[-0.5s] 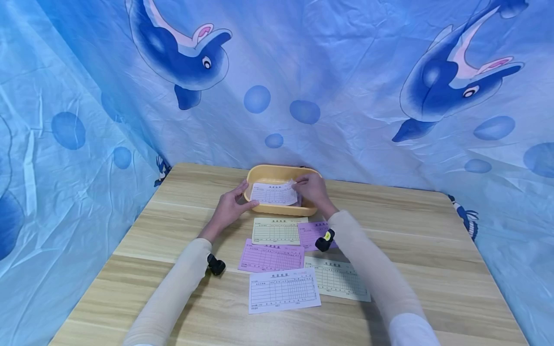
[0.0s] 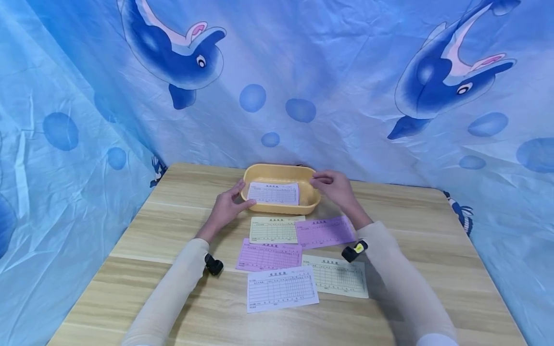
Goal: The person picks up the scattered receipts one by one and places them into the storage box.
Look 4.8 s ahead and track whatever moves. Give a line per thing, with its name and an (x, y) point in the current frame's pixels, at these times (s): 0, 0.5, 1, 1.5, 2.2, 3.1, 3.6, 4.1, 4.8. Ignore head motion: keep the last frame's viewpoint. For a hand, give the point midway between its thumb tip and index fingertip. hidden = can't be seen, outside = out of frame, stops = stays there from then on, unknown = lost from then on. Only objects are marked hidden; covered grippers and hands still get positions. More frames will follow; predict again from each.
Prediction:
pink receipt: (325, 233) (325, 233) (325, 233) (324, 231) (325, 231) (334, 230) (338, 228) (341, 219) (329, 204)
right hand: (307, 180) (334, 197) (341, 214) (341, 221) (342, 223) (351, 227) (357, 227) (359, 219) (347, 202)

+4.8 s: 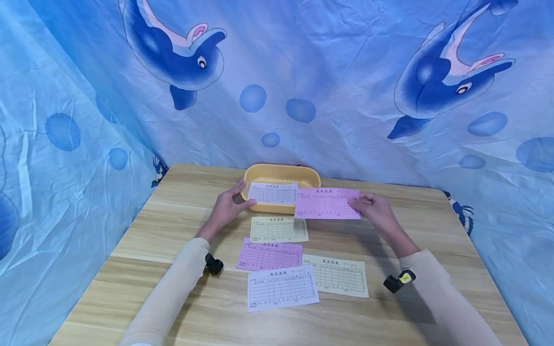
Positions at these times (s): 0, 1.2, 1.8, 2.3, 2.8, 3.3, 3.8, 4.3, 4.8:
pink receipt: (328, 204) (294, 175) (281, 179) (272, 186) (271, 191) (275, 193) stops
right hand: (347, 202) (311, 173) (295, 177) (285, 181) (283, 183) (291, 177) (307, 183) (331, 209) (348, 235)

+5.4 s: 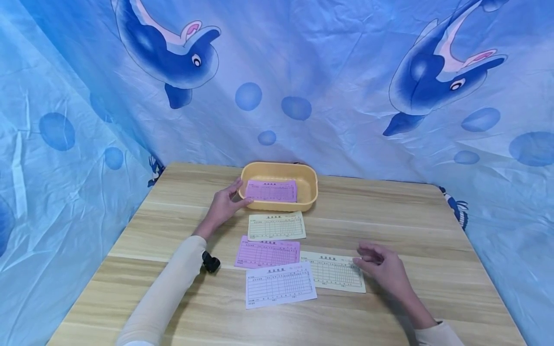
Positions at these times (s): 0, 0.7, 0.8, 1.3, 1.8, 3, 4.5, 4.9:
pale yellow receipt: (332, 271) (333, 272) (333, 272) (334, 270) (342, 262) (323, 218) (279, 177) (273, 181)
right hand: (353, 255) (352, 264) (352, 264) (355, 266) (363, 256) (347, 216) (298, 174) (289, 176)

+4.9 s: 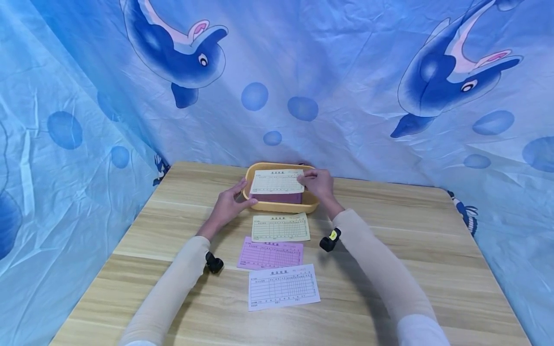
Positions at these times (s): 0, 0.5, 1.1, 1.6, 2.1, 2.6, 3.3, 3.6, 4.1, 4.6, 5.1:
pale yellow receipt: (278, 182) (277, 186) (282, 197) stops
white receipt: (283, 286) (283, 286) (283, 286) (283, 286) (283, 286) (283, 286) (285, 285) (285, 285) (286, 286) (287, 284) (289, 269)
right hand: (295, 177) (288, 180) (292, 175) (307, 190) (314, 228) (310, 261) (306, 273) (307, 274) (307, 278) (309, 275) (313, 265)

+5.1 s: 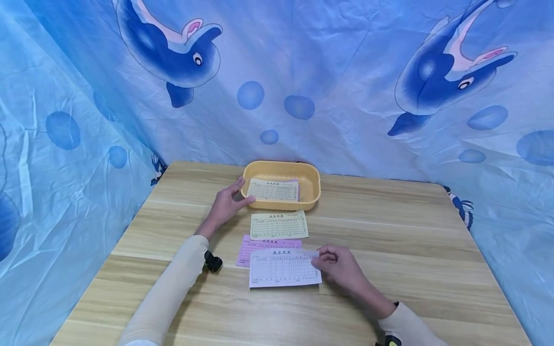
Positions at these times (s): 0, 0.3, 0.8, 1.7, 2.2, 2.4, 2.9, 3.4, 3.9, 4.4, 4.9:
white receipt: (286, 267) (288, 252) (294, 224) (287, 180) (278, 179) (275, 181) (271, 185) (274, 191) stops
right hand: (309, 263) (314, 248) (318, 220) (309, 177) (297, 174) (293, 176) (287, 177) (289, 179) (293, 179) (302, 206) (304, 220)

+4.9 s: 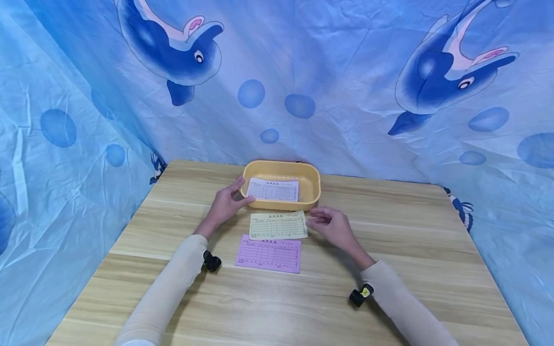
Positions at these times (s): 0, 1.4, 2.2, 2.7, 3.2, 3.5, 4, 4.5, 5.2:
yellow receipt: (278, 225) (277, 225) (279, 225) (281, 225) (284, 223) (288, 215) (291, 197) (289, 178) (281, 178)
right hand: (304, 219) (296, 222) (297, 225) (300, 226) (305, 222) (309, 214) (312, 195) (310, 179) (299, 178)

